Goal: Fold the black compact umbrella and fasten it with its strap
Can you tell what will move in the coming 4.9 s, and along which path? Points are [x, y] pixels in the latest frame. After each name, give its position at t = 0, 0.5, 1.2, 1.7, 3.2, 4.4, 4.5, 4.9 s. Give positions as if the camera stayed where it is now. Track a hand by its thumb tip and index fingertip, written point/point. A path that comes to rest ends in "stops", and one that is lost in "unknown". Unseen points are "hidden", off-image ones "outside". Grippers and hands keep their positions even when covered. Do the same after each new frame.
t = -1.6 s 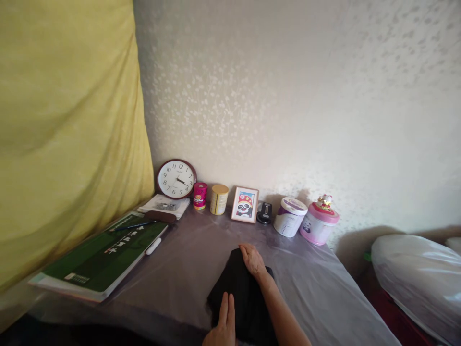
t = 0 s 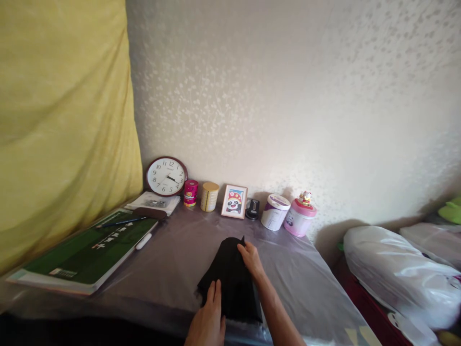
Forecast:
black compact umbrella: [229, 274] [226, 274] [225, 271] [225, 271] [224, 272] [220, 271] stops
left hand: [214, 318]/[218, 281] [216, 317]/[216, 290] [213, 318]/[226, 283] [211, 319]/[225, 281] [213, 303]/[214, 272] [211, 315]/[217, 280] [211, 313]/[216, 284] [210, 315]/[213, 287]
right hand: [239, 245]/[238, 250] [225, 248]/[223, 248] [223, 270]/[216, 269] [229, 241]/[223, 240] [256, 259]/[252, 267] [229, 239]/[228, 240] [222, 242]/[222, 238] [218, 249]/[219, 241]

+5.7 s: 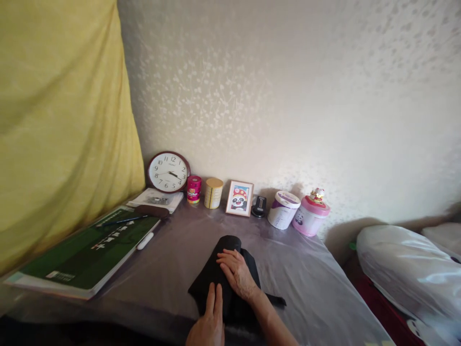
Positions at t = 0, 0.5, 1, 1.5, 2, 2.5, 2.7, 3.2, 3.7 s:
left hand: [211, 324]/[220, 287] [213, 325]/[221, 285] [215, 316]/[215, 280] [213, 314]/[213, 280] [212, 318]/[214, 282] [212, 319]/[217, 289] [212, 319]/[213, 289] [212, 325]/[225, 286] [210, 322]/[217, 283]
right hand: [223, 265]/[216, 263] [230, 238]/[225, 236] [265, 262]/[262, 266] [252, 261]/[250, 266] [247, 251]/[244, 258] [222, 249]/[221, 246] [218, 254]/[216, 250] [215, 268]/[208, 267] [222, 260]/[215, 257]

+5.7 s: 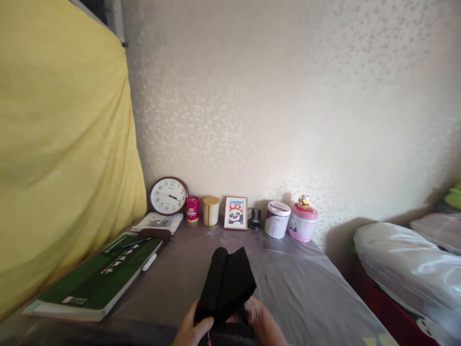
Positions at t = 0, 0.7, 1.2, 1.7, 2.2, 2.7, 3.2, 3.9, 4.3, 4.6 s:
left hand: [215, 310]/[209, 296] [217, 333]/[211, 298] [218, 334]/[212, 297] [218, 334]/[213, 297] [216, 339]/[215, 299] [216, 336]/[214, 310] [215, 339]/[224, 300] [215, 337]/[219, 294] stops

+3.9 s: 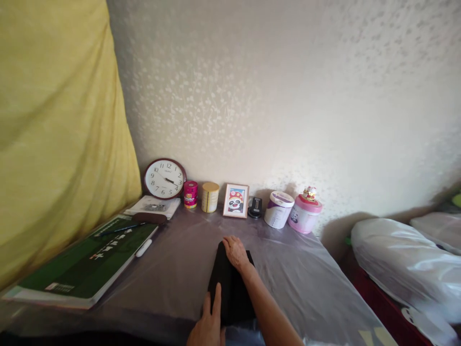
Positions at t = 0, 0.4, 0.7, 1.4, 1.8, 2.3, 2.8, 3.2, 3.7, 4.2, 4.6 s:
left hand: [213, 329]/[218, 285] [215, 328]/[219, 284] [214, 329]/[220, 286] [213, 323]/[219, 285] [219, 317]/[220, 296] [228, 313]/[232, 319] [217, 320]/[226, 292] [214, 319]/[222, 288] [217, 317]/[219, 288] [208, 331]/[217, 289] [206, 332]/[215, 288]
right hand: [226, 241]/[223, 240] [254, 257]/[252, 259] [249, 262]/[248, 260] [221, 256]/[222, 252] [217, 263]/[213, 266] [215, 265]/[212, 267] [218, 275]/[209, 276] [218, 251]/[211, 253] [242, 239]/[238, 240] [241, 267]/[240, 264] [227, 264]/[226, 260]

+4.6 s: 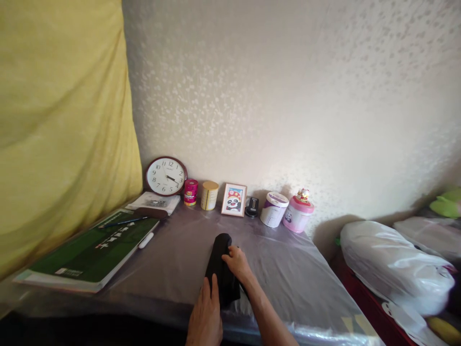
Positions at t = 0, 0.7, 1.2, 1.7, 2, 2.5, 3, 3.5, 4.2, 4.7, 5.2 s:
black compact umbrella: [222, 268] [219, 269] [219, 268] [220, 268] [219, 269] [221, 267] [219, 270] [216, 268] [211, 267] stops
left hand: [205, 314]/[214, 277] [210, 307]/[212, 271] [208, 309]/[215, 278] [210, 310]/[209, 282] [211, 309]/[209, 279] [209, 308]/[209, 278] [210, 308]/[208, 277] [206, 304]/[202, 277] [201, 307]/[211, 274] [201, 308]/[205, 275] [201, 305]/[203, 274]
right hand: [225, 256]/[224, 253] [217, 260]/[212, 255] [216, 261]/[209, 260] [215, 259]/[208, 259] [215, 243]/[209, 247] unknown

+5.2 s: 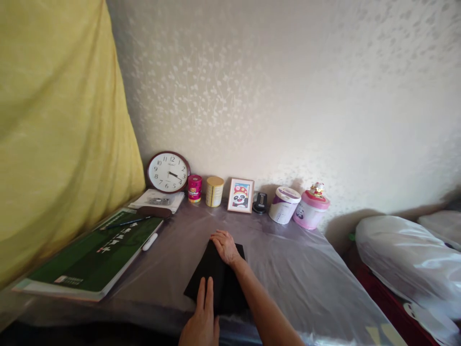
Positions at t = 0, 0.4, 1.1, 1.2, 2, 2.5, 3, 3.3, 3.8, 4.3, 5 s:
left hand: [210, 316]/[211, 280] [209, 315]/[209, 280] [210, 313]/[206, 278] [210, 313]/[206, 278] [209, 315]/[207, 279] [208, 313]/[208, 288] [207, 314]/[206, 292] [210, 314]/[198, 278] [208, 316]/[205, 281] [207, 315]/[201, 284] [208, 312]/[201, 285]
right hand: [214, 239]/[208, 240] [224, 250]/[225, 243] [247, 260]/[243, 258] [247, 259]/[241, 258] [231, 256]/[226, 245] [228, 245]/[227, 237] [214, 253]/[213, 241] [208, 255]/[207, 244] [208, 268]/[198, 263] [218, 230]/[212, 229] [244, 246]/[239, 247]

